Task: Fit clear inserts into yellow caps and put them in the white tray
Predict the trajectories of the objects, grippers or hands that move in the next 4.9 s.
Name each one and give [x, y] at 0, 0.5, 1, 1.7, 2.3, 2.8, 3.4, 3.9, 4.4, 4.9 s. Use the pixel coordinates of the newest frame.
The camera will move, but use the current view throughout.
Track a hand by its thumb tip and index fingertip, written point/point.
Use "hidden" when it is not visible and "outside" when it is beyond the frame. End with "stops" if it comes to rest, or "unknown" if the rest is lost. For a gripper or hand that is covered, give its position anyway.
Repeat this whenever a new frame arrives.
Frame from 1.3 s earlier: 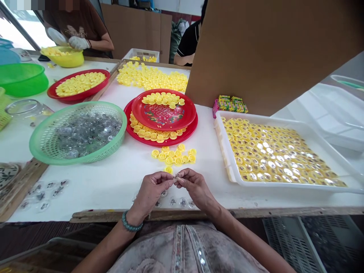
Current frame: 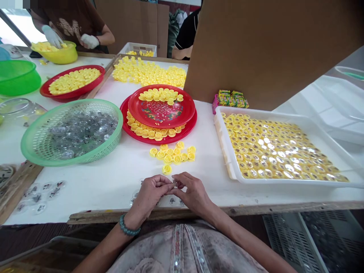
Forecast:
yellow cap: [167, 169] [172, 174] [180, 177] [179, 179] [181, 182] [192, 175] [201, 172] stops
clear printed insert: [175, 183] [186, 174] [180, 176] [179, 178] [181, 180] [193, 174] [200, 171] stops
yellow cap: hidden hidden hidden hidden hidden hidden [169, 159] [169, 163] [168, 164] [171, 169]
left hand: [174, 184]/[171, 185] [169, 175]/[172, 171] [174, 174]/[179, 174] [176, 180]/[178, 176] [182, 178]/[179, 177] [181, 173]/[179, 171] [172, 162]/[173, 155] [168, 166]/[171, 160] [170, 189]/[170, 194] [173, 172]/[171, 169]
right hand: [173, 190]/[171, 179] [184, 179]/[182, 170] [181, 179]/[178, 175] [182, 180]/[176, 173] [181, 181]/[178, 181] [192, 179]/[191, 174] [172, 192]/[168, 188] [185, 176]/[180, 176] [182, 183]/[179, 184] [181, 181]/[179, 181]

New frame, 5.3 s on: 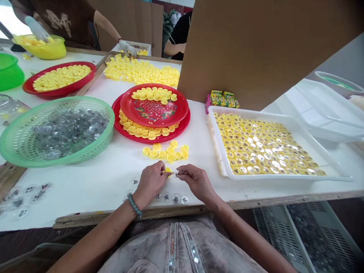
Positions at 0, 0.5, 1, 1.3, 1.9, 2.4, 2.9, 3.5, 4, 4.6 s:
yellow cap: [168, 171] [168, 171] [169, 172] [170, 170] [170, 173] [169, 173] [170, 174] [171, 173] [172, 177] [180, 173]
clear printed insert: [178, 174] [174, 171] [173, 178] [174, 177] [175, 182] [178, 182] [176, 174] [171, 171] [172, 176] [180, 173]
left hand: [170, 171]/[165, 172] [175, 171]/[173, 171] [174, 177]/[172, 170] [177, 179]/[171, 169] [175, 182]/[172, 171] [173, 178]/[172, 170] [169, 174]/[172, 173] [165, 171]/[170, 170] [173, 173]/[171, 173] [174, 171]/[170, 169]
right hand: [179, 176]/[178, 171] [179, 170]/[179, 171] [174, 183]/[172, 174] [173, 182]/[173, 174] [175, 185]/[175, 181] [176, 186]/[174, 177] [175, 178]/[172, 172] [175, 174]/[171, 173] [173, 179]/[171, 173] [179, 175]/[181, 175]

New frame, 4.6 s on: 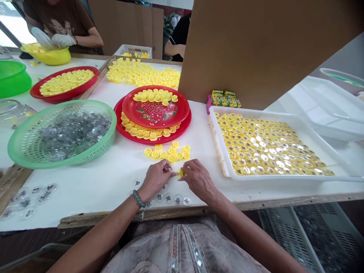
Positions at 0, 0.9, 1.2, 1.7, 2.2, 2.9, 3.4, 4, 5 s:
yellow cap: [181, 174] [189, 168] stops
clear printed insert: [181, 173] [189, 167] stops
yellow cap: hidden [169, 167] [168, 167] [168, 167] [168, 167] [167, 167] [167, 169] [186, 171] [188, 172]
clear printed insert: hidden [173, 185] [175, 175] [175, 177] [171, 182] [172, 166] [168, 168] [187, 170] [188, 171]
left hand: [175, 171]/[171, 169] [168, 169]/[171, 167] [173, 175]/[176, 173] [174, 178]/[172, 178] [172, 184]/[171, 183] [163, 167]/[164, 163] [166, 167]/[168, 166] [160, 159]/[160, 155] [157, 171]/[161, 171]
right hand: [181, 176]/[182, 175] [175, 188]/[170, 189] [180, 176]/[176, 179] [177, 174]/[176, 177] [175, 180]/[175, 185] [171, 169]/[168, 165] [170, 171]/[170, 172] [185, 173]/[184, 169] [171, 193]/[169, 192]

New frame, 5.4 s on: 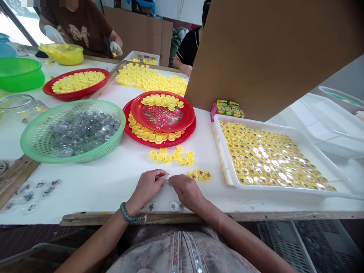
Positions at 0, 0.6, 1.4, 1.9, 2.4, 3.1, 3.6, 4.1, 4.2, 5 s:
yellow cap: hidden hidden [184, 159] [182, 166] [174, 174] stops
clear printed insert: [168, 179] [174, 172] [187, 174] [192, 176] [180, 173] [174, 176] [176, 176] [183, 177] [184, 177] [182, 180]
left hand: [167, 175]/[170, 175] [176, 175]/[173, 175] [186, 170]/[187, 170] [178, 168]/[187, 165] [174, 177]/[177, 166] [174, 176]/[173, 165] [172, 176]/[174, 169] [171, 176]/[174, 170] [171, 176]/[174, 170] [168, 176]/[173, 171]
right hand: [173, 184]/[169, 186] [177, 176]/[173, 164] [188, 178]/[186, 170] [192, 181]/[198, 166] [183, 177]/[176, 167] [178, 176]/[176, 181] [178, 180]/[176, 174] [183, 183]/[188, 165] [184, 184]/[190, 165] [185, 185]/[182, 174]

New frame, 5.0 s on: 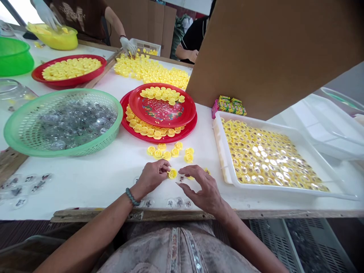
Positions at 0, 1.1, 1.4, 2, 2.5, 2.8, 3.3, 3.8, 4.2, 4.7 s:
yellow cap: [173, 174] [170, 174] [171, 172] [172, 174] [176, 176] [198, 165] stops
clear printed insert: [181, 178] [175, 165] [176, 171] [172, 172] [176, 174] [198, 164] stops
clear printed insert: [170, 202] [170, 202] [170, 202] [170, 202] [170, 202] [170, 202] [170, 202] [171, 192] [177, 178] [176, 172]
left hand: [166, 174]/[171, 168] [172, 165]/[169, 157] [167, 170]/[167, 162] [172, 172]/[168, 164] [176, 173]/[172, 168] [169, 167]/[167, 165] [169, 172]/[166, 161] [163, 171]/[169, 166] [179, 178]/[177, 172] [177, 175]/[173, 170]
right hand: [184, 183]/[181, 173] [174, 170]/[172, 160] [175, 175]/[174, 162] [174, 176]/[168, 167] [179, 177]/[176, 173] [194, 166]/[194, 161] [177, 189]/[173, 183] [171, 192]/[170, 194] [181, 176]/[178, 177] [181, 173]/[178, 170]

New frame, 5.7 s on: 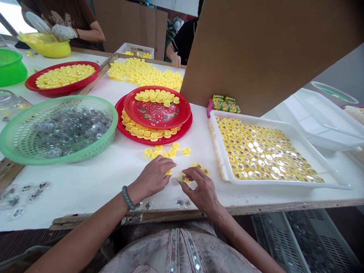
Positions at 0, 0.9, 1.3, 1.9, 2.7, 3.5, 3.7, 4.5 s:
yellow cap: [168, 172] [163, 177] [164, 177] [165, 174] [168, 178] [182, 169] stops
clear printed insert: [181, 178] [172, 178] [165, 176] [166, 173] [168, 177] [182, 168] stops
yellow cap: [187, 152] [187, 152] [187, 152] [187, 152] [187, 152] [184, 152] [171, 165] [160, 171]
clear printed insert: hidden [178, 202] [178, 202] [178, 202] [178, 202] [178, 202] [178, 202] [171, 195]
left hand: [170, 173]/[177, 169] [163, 178]/[164, 175] [163, 178]/[160, 177] [161, 172]/[165, 174] [168, 174]/[165, 173] [164, 172]/[164, 172] [157, 172]/[157, 169] [160, 172]/[164, 171]
right hand: [182, 181]/[182, 173] [173, 181]/[170, 174] [169, 178]/[164, 174] [170, 176]/[166, 174] [169, 179]/[170, 179] [187, 151]/[184, 153] [176, 162]/[172, 166] [172, 195]/[171, 197]

